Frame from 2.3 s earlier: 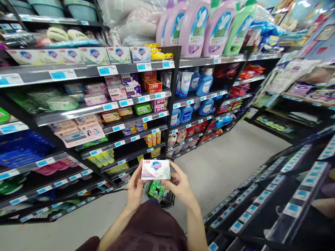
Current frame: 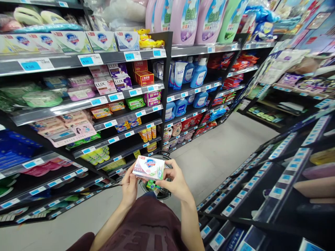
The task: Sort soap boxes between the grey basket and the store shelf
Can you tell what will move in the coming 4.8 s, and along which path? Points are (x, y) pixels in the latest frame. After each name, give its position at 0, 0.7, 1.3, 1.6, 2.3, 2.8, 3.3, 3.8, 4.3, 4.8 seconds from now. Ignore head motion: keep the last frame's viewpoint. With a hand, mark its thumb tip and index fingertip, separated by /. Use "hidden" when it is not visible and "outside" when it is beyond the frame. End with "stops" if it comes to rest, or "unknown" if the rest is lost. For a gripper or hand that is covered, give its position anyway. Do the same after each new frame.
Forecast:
right hand: (155, 183)/(163, 166) (153, 188)/(165, 169) (152, 189)/(164, 169) (152, 189)/(163, 169) (151, 191)/(161, 169) (152, 188)/(162, 169) stops

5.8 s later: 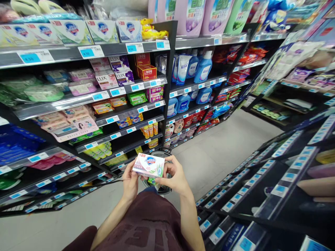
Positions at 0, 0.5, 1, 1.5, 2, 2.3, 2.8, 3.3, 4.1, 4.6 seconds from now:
white and green Safeguard soap box: (149, 165) (149, 166) (147, 169) (155, 174) (157, 173) stops
left hand: (135, 172)/(138, 160) (135, 174)/(138, 161) (135, 179)/(131, 161) (160, 190)/(155, 175) (162, 190)/(163, 181) (161, 190)/(164, 181) (161, 189)/(164, 182) (160, 188)/(163, 182) (159, 186)/(162, 179) (159, 186)/(161, 180)
right hand: (154, 180)/(164, 163) (155, 180)/(164, 164) (153, 183)/(158, 165) (154, 176)/(150, 160) (157, 170)/(153, 157) (157, 171)/(153, 156) (156, 172)/(152, 157) (157, 171)/(153, 157) (157, 173)/(154, 157) (156, 174)/(152, 158)

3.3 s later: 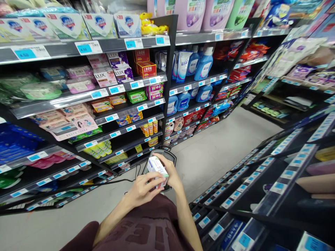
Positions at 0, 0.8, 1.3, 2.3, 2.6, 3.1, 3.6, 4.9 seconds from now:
white and green Safeguard soap box: (158, 171) (158, 170) (157, 171) (159, 169) (158, 168) (157, 168) (156, 166) (153, 163)
left hand: (160, 186)/(164, 180) (160, 185)/(162, 178) (159, 184)/(161, 178) (156, 181)/(160, 170) (155, 179)/(158, 169) (154, 180)/(158, 169) (152, 176)/(154, 164) (144, 170)/(145, 157)
right hand: (157, 169)/(153, 155) (157, 171)/(154, 155) (156, 172)/(152, 156) (163, 170)/(156, 155) (164, 169)/(158, 154) stops

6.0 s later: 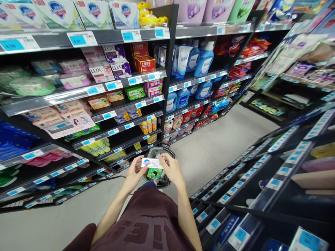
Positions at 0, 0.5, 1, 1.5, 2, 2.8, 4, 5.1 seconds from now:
left hand: (147, 165)/(144, 157) (143, 162)/(140, 153) (143, 163)/(139, 152) (145, 165)/(139, 153) (147, 168)/(140, 154) (143, 164)/(139, 155) stops
right hand: (159, 158)/(158, 158) (159, 158)/(159, 154) (158, 159)/(162, 150) (159, 160)/(162, 150) (161, 157)/(162, 150) (157, 161)/(163, 147) (156, 163)/(159, 151) (156, 163)/(158, 152)

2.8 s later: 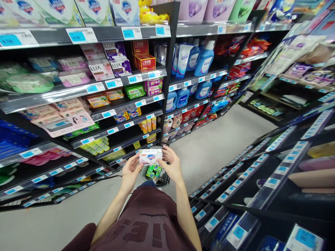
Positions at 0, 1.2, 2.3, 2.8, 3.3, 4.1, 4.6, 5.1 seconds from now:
white and green Safeguard soap box: (151, 156) (150, 157) (149, 157) (149, 157) (149, 159) (148, 159) (141, 156) (140, 158)
left hand: (143, 163)/(139, 154) (142, 162)/(138, 156) (141, 162)/(138, 156) (141, 162)/(137, 156) (141, 162)/(138, 157) (138, 156)/(138, 153) (131, 154)/(132, 151) (129, 151)/(130, 148)
right hand: (157, 160)/(163, 146) (156, 162)/(159, 150) (156, 162)/(158, 151) (156, 162)/(158, 151) (155, 163)/(159, 153) (155, 158)/(157, 154) (148, 154)/(149, 151) (146, 154)/(147, 154)

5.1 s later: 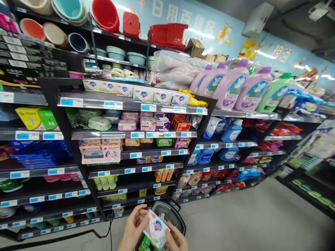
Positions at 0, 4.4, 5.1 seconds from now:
left hand: (148, 214)/(147, 206) (154, 232)/(155, 228) (157, 241)/(156, 236)
right hand: (167, 227)/(163, 223) outside unknown

